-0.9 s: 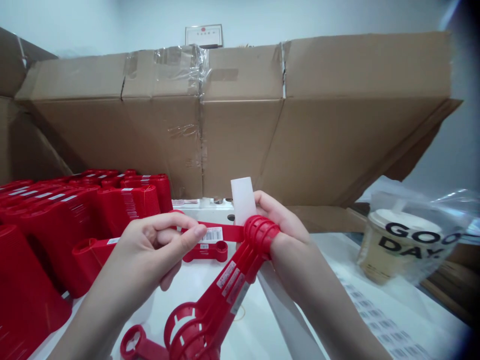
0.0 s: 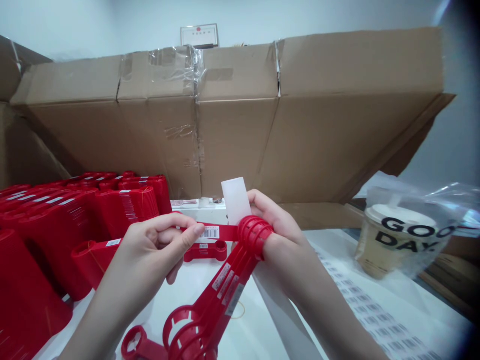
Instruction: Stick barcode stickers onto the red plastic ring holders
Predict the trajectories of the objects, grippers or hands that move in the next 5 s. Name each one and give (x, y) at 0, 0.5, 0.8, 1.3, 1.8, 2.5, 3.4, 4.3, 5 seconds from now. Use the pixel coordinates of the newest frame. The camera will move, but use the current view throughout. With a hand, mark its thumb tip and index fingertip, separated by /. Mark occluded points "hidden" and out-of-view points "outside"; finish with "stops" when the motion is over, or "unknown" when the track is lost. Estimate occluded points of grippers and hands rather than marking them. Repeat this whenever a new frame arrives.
bunch of red plastic ring holders: (222, 285) (222, 285) (221, 277) (219, 266) (235, 260) (239, 253) (201, 255) (207, 246) (205, 247)
white barcode sticker strip: (264, 270) (262, 270) (260, 269) (255, 267) (248, 204) (248, 202) (250, 215) (338, 205) (330, 209)
left hand: (205, 223)/(197, 234) (208, 222)/(195, 239) (202, 218)/(167, 232) (215, 228)/(196, 236) unknown
right hand: (230, 225)/(228, 214) (230, 226)/(225, 212) (229, 225)/(226, 211) (239, 221)/(236, 214) (248, 217)/(248, 213) (262, 221)/(261, 219) (242, 225)/(257, 226) (334, 210)/(346, 228) (326, 216)/(334, 228)

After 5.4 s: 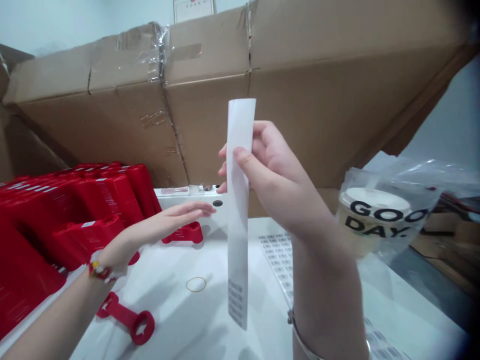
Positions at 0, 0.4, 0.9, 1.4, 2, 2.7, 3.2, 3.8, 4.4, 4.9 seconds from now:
bunch of red plastic ring holders: (125, 316) (125, 316) (125, 316) (125, 316) (125, 316) (125, 313) (95, 236) (128, 229) (134, 235) (165, 190)
white barcode sticker strip: (238, 210) (217, 193) (175, 172) (188, 148) (160, 107) (166, 115) (158, 166) (149, 192) (154, 179) (181, 164)
left hand: (199, 218)/(209, 208) (200, 244)/(206, 231) (161, 216)/(156, 204) (152, 213)/(157, 199) (140, 265)/(158, 228) (120, 324)/(124, 311) (115, 218)/(128, 231) (145, 218)/(160, 199) (146, 227)/(146, 223) (157, 213)/(160, 217)
right hand: (233, 146)/(234, 139) (246, 130)/(260, 125) (153, 181)/(163, 195) (165, 167)/(178, 182) (159, 170)/(170, 185) (165, 167)/(172, 179) (165, 202)/(164, 199) (146, 231)/(156, 216) (163, 215)/(164, 218) (187, 186)/(191, 191)

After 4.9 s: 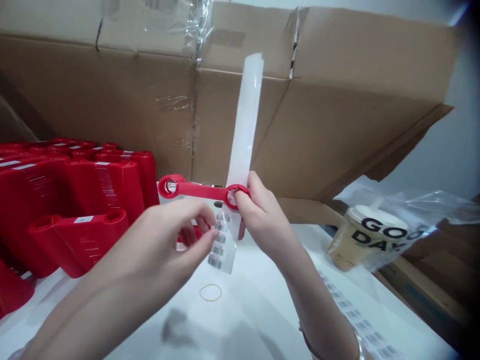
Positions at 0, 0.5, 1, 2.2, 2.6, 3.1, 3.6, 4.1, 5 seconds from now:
bunch of red plastic ring holders: (203, 191) (211, 183) (208, 185) (217, 183) (224, 186) (224, 185) (217, 182) (218, 178) (210, 185)
white barcode sticker strip: (241, 165) (264, 129) (254, 130) (240, 197) (245, 190) (248, 187) (246, 176) (257, 166) (257, 152)
barcode sticker: hidden hidden hidden (181, 248) (186, 247) (190, 246) (184, 225) (137, 177) hidden
barcode sticker: hidden hidden hidden (215, 291) (211, 292) (209, 287) (206, 271) (212, 251) (217, 264)
left hand: (216, 223)/(215, 227) (224, 212)/(224, 209) (228, 210)/(232, 205) (203, 180)/(192, 192) (206, 181)/(194, 192) (207, 181)/(194, 195) (199, 176)/(164, 191) (100, 140)/(4, 87) (172, 170)/(170, 169)
right hand: (234, 190)/(240, 197) (244, 185)/(252, 191) (237, 187)/(247, 191) (242, 192)/(239, 201) (242, 192)/(245, 199) (242, 190)/(243, 196) (241, 189)/(243, 195) (247, 184)/(250, 189) (244, 182)/(243, 187)

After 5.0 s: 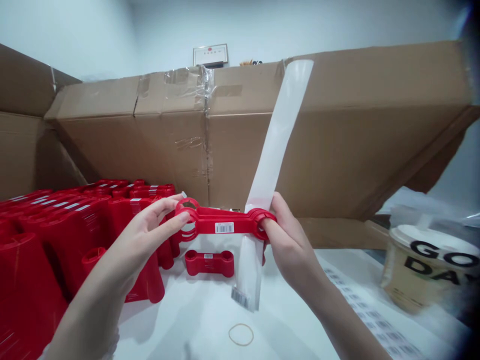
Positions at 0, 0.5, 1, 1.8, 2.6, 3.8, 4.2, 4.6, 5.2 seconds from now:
bunch of red plastic ring holders: (224, 223) (227, 236) (224, 233) (231, 239) (231, 248) (229, 243) (225, 232) (220, 238) (224, 248)
white barcode sticker strip: (264, 185) (264, 187) (251, 201) (252, 200) (250, 200) (276, 176) (266, 175) (258, 176) (250, 196)
barcode sticker: (224, 228) (242, 248) (235, 270) (233, 271) (230, 283) hidden hidden hidden (236, 273)
barcode sticker: hidden hidden hidden (209, 223) (214, 232) (218, 232) (221, 224) (223, 244) (226, 261)
barcode sticker: hidden hidden hidden (207, 251) (210, 267) hidden hidden hidden (163, 194)
barcode sticker: hidden hidden hidden (191, 300) (199, 284) hidden hidden hidden (177, 250)
barcode sticker: (240, 297) (260, 302) (246, 308) (255, 321) (256, 337) hidden (246, 302) (254, 307) (260, 323)
left hand: (193, 209)/(191, 205) (197, 231)/(197, 238) (190, 204)/(188, 218) (206, 225)/(193, 202) (216, 221)/(198, 214) (220, 215)/(188, 194) (188, 199)/(202, 215) (168, 238)/(168, 215) (171, 213)/(171, 210)
right hand: (256, 212)/(256, 218) (262, 214)/(254, 209) (254, 222)/(259, 229) (257, 224)/(263, 232) (259, 236)/(262, 238) (261, 229)/(257, 231) (261, 222)/(268, 223) (256, 224)/(263, 227) (258, 225)/(265, 232)

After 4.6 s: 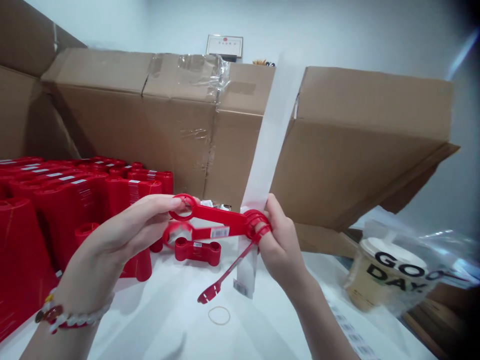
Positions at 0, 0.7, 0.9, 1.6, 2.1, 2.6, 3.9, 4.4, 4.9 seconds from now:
bunch of red plastic ring holders: (220, 226) (220, 236) (221, 245) (220, 249) (220, 250) (219, 250) (221, 237) (227, 234) (230, 235)
white barcode sticker strip: (262, 175) (251, 192) (245, 189) (243, 192) (243, 189) (243, 191) (268, 169) (266, 187) (270, 170)
barcode sticker: hidden (228, 258) (225, 269) (224, 278) (224, 279) (223, 280) hidden hidden hidden
barcode sticker: (220, 232) (220, 247) (215, 258) (213, 268) (213, 268) (213, 269) (221, 260) hidden hidden
barcode sticker: hidden (174, 177) (209, 220) (207, 228) (206, 228) (207, 228) (212, 220) (230, 229) (228, 244)
barcode sticker: hidden (181, 231) (183, 239) (189, 268) (189, 266) (191, 264) hidden hidden (171, 193)
barcode sticker: (241, 288) (245, 301) (245, 313) (246, 322) (244, 321) (243, 322) hidden (256, 300) (248, 291)
left hand: (174, 219)/(174, 198) (183, 196)/(177, 194) (202, 206)/(187, 190) (212, 222)/(192, 198) (209, 220)/(193, 199) (213, 220)/(193, 196) (211, 200)/(197, 201) (193, 196)/(193, 214) (176, 188)/(167, 171)
right hand: (253, 218)/(259, 221) (253, 220)/(260, 226) (249, 227)/(254, 229) (254, 241)/(253, 236) (256, 243)/(255, 238) (253, 243)/(254, 238) (256, 225)/(254, 224) (254, 215)/(253, 208) (260, 215)/(266, 222)

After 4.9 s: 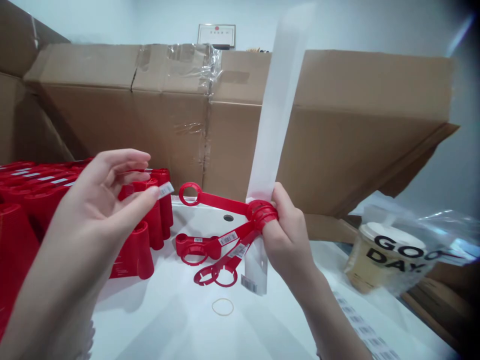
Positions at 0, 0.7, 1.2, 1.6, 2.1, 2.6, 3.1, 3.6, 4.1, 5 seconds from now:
bunch of red plastic ring holders: (229, 229) (218, 261) (218, 259) (219, 260) (218, 260) (222, 259) (225, 242) (216, 233) (243, 213) (240, 220)
white barcode sticker strip: (267, 160) (236, 180) (238, 179) (238, 178) (240, 180) (274, 172) (259, 177) (247, 185) (271, 180) (262, 187)
barcode sticker: (228, 238) (214, 268) (215, 268) (216, 267) (216, 268) (217, 272) (227, 249) (223, 250) hidden hidden
barcode sticker: (165, 189) (201, 229) (201, 228) (203, 229) (204, 229) (212, 221) (215, 211) (210, 225) hidden hidden
barcode sticker: (249, 284) (248, 322) hidden hidden hidden hidden hidden (239, 287) (259, 271) (246, 239)
left hand: (169, 183)/(159, 166) (199, 221)/(186, 225) (196, 221)/(194, 222) (197, 220)/(194, 223) (200, 221)/(196, 225) (208, 208)/(187, 198) (208, 198)/(195, 198) (187, 188)/(188, 192) (250, 258)/(249, 250) (245, 235)/(233, 253)
right hand: (259, 207)/(266, 213) (243, 222)/(244, 227) (245, 222)/(243, 225) (244, 222)/(239, 224) (245, 223)/(241, 225) (252, 223)/(245, 220) (249, 207)/(252, 211) (244, 208)/(244, 211) (270, 202)/(275, 207) (263, 202)/(269, 211)

